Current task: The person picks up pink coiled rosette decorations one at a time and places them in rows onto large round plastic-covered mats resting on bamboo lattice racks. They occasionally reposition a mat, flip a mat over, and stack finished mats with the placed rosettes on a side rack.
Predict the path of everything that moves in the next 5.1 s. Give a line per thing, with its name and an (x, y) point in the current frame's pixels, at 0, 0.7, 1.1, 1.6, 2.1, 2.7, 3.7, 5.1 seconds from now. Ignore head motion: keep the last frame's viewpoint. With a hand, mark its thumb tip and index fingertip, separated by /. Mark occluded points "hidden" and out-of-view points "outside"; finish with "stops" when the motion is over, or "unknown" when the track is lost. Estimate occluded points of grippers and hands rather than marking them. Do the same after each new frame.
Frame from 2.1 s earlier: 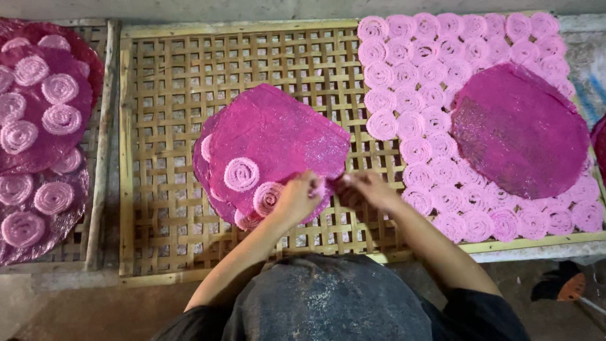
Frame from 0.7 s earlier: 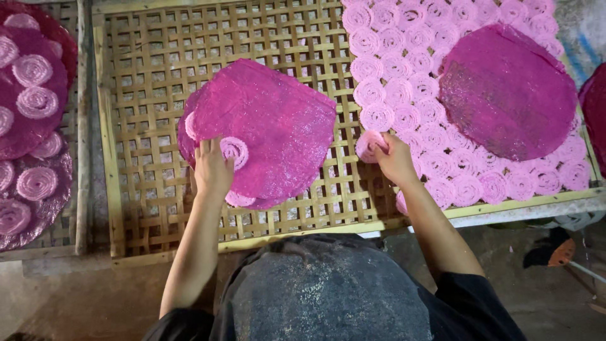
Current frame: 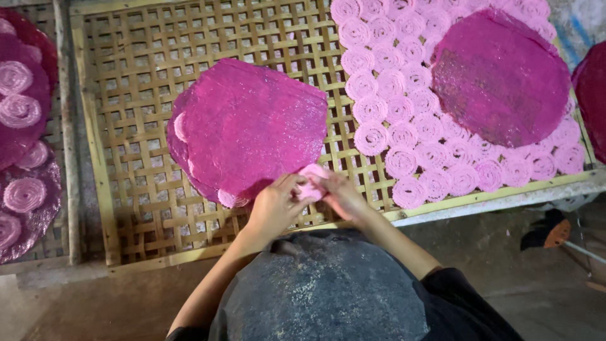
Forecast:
round magenta plastic mat: (254, 128) (252, 131) (304, 148) (499, 80) (499, 89) stops
pink coiled rosette: (312, 182) (373, 166) stops
pink coiled rosette: hidden hidden hidden (284, 113) (333, 160) (375, 197) (377, 191) (377, 191)
pink coiled rosette: hidden hidden hidden (290, 146) (290, 146) (294, 151) (334, 12) outside
pink coiled rosette: hidden hidden (215, 96) (215, 96) (215, 96) (215, 96) (216, 90) (317, 17)
left hand: (307, 194)/(299, 180) (301, 175)/(297, 154) (333, 188)/(335, 177) (276, 121)/(272, 104) (333, 168)/(330, 147) (289, 152)/(283, 136) (256, 97)/(241, 71) (244, 99)/(227, 81)
right hand: (318, 177)/(310, 175) (381, 164)/(387, 148) (361, 137)/(362, 132) (547, 111)/(570, 106) (353, 154)/(339, 151) (378, 201)/(384, 180) (333, 14)/(331, 10) (321, 8)/outside

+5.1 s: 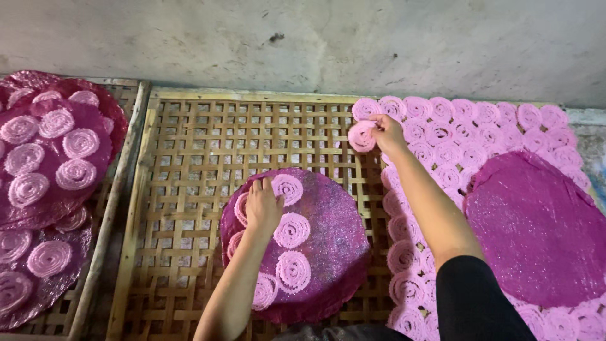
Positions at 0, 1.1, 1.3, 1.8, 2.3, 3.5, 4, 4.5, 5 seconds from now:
round stained magenta plastic mat: (294, 244) (298, 250) (296, 249) (296, 250) (295, 249) (298, 270) (245, 296) (216, 321) (216, 321)
pink coiled rosette: (286, 189) (363, 172) (362, 171) (362, 172) (362, 173) (370, 157) stops
pink coiled rosette: (244, 208) (244, 208) (244, 208) (244, 208) (244, 208) (263, 204) (349, 188) (366, 185) (364, 188)
pink coiled rosette: (292, 230) (292, 230) (292, 230) (292, 230) (292, 230) (292, 230) (292, 230) (254, 231) (314, 244)
left hand: (282, 197)/(270, 179) (245, 210)/(238, 197) (239, 214)/(233, 202) (243, 215)/(237, 205) (239, 212)/(235, 203) (253, 205)/(255, 205) (179, 212)/(183, 209) (252, 223)/(246, 211) (254, 250)/(250, 230)
right hand: (367, 128)/(367, 115) (358, 173)/(362, 160) (359, 171)/(363, 156) (361, 174)/(368, 173) (363, 171)/(369, 163) (269, 208)/(272, 201) (354, 179)/(358, 169) (370, 186)/(388, 167) (328, 227)/(322, 225)

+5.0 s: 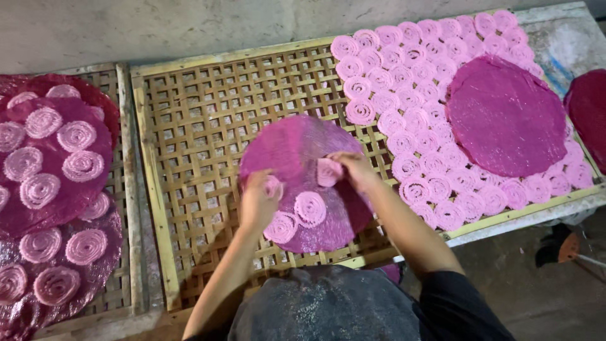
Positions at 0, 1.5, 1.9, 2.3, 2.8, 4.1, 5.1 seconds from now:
round stained magenta plastic mat: (305, 183) (270, 185) (263, 186) (268, 190) (254, 183) stops
pink coiled rosette: (329, 171) (369, 133) stops
pink coiled rosette: (273, 188) (370, 157) (377, 156) stops
pink coiled rosette: (310, 208) (310, 208) (310, 208) (326, 208) (344, 201) (383, 178) (386, 178)
pink coiled rosette: (280, 226) (280, 226) (280, 226) (293, 212) (298, 216) (271, 233) (316, 218)
left hand: (279, 186)/(270, 171) (211, 210)/(205, 202) (231, 224)/(233, 216) (233, 235)/(236, 225) (252, 221)/(239, 206) (269, 224)/(269, 212) (312, 227)/(307, 215)
right hand: (336, 157)/(330, 158) (374, 158)/(377, 146) (344, 170)/(354, 159) (331, 205)/(328, 196) (359, 191)/(363, 179) (390, 182)/(396, 173) (330, 217)/(319, 215)

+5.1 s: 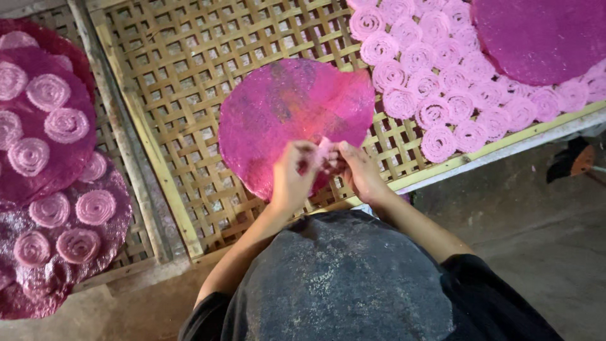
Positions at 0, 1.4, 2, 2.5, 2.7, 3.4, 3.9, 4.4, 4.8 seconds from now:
round stained magenta plastic mat: (294, 125) (294, 125) (294, 125) (294, 125) (294, 125) (361, 64) outside hidden hidden
pink coiled rosette: (325, 152) (403, 134) (405, 130) stops
left hand: (321, 161)/(314, 149) (282, 165)/(277, 143) (281, 163)/(276, 142) (281, 162)/(277, 142) (282, 162)/(278, 142) (285, 160)/(274, 143) (246, 171)/(231, 154) (117, 166)/(84, 158) (33, 152)/(31, 146)
right hand: (339, 149)/(327, 148) (414, 132)/(419, 122) (414, 120)/(416, 111) (414, 120)/(412, 115) (415, 113)/(415, 108) (348, 75)/(351, 69) outside unknown

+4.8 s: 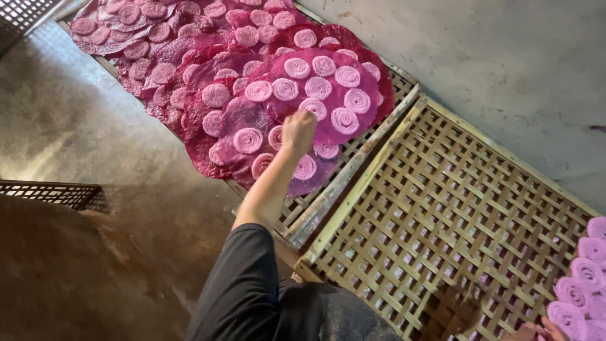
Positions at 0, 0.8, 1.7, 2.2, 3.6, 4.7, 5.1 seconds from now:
round magenta plastic mat: (317, 95) (317, 95) (273, 130) (272, 133) (392, 254) stops
round purple plastic mat: (275, 147) (275, 147) (275, 147) (275, 179) hidden hidden hidden
pink coiled rosette: (259, 91) (242, 114) hidden hidden hidden hidden hidden
pink coiled rosette: (347, 77) (347, 77) (347, 77) (347, 77) (515, 299) outside outside
pink coiled rosette: (323, 65) (323, 65) (323, 65) (323, 65) (323, 65) (485, 278) (587, 216)
pink coiled rosette: (296, 67) (296, 67) (296, 67) (296, 67) (296, 67) (296, 67) (373, 213)
left hand: (313, 121)/(315, 118) (244, 120)/(245, 110) (219, 144)/(214, 145) (231, 151)/(218, 137) (401, 222)/(404, 199) (471, 282)/(475, 264) (400, 216)/(400, 196)
right hand: (561, 321)/(567, 322) (490, 269)/(495, 274) (335, 166)/(342, 160) (327, 125)/(343, 123) (530, 304)/(520, 300) (492, 280)/(487, 275) (578, 210)/(579, 208)

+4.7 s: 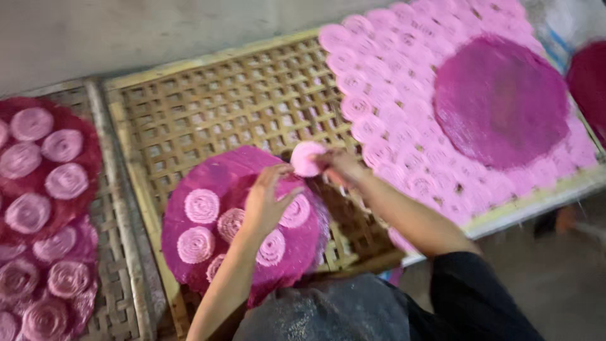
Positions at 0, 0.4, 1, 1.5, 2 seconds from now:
pink coiled rosette: (308, 158) (305, 43) stops
pink coiled rosette: (202, 206) (209, 195) (217, 180) (311, 71) (313, 63)
left hand: (290, 188)/(279, 171) (215, 192)/(197, 179) (221, 173)/(215, 168) (240, 200)/(221, 182) (241, 224)/(238, 217)
right hand: (314, 152)/(311, 151) (302, 40)/(302, 37) (284, 63)/(286, 55) (312, 71)/(309, 61) (309, 83)/(308, 72)

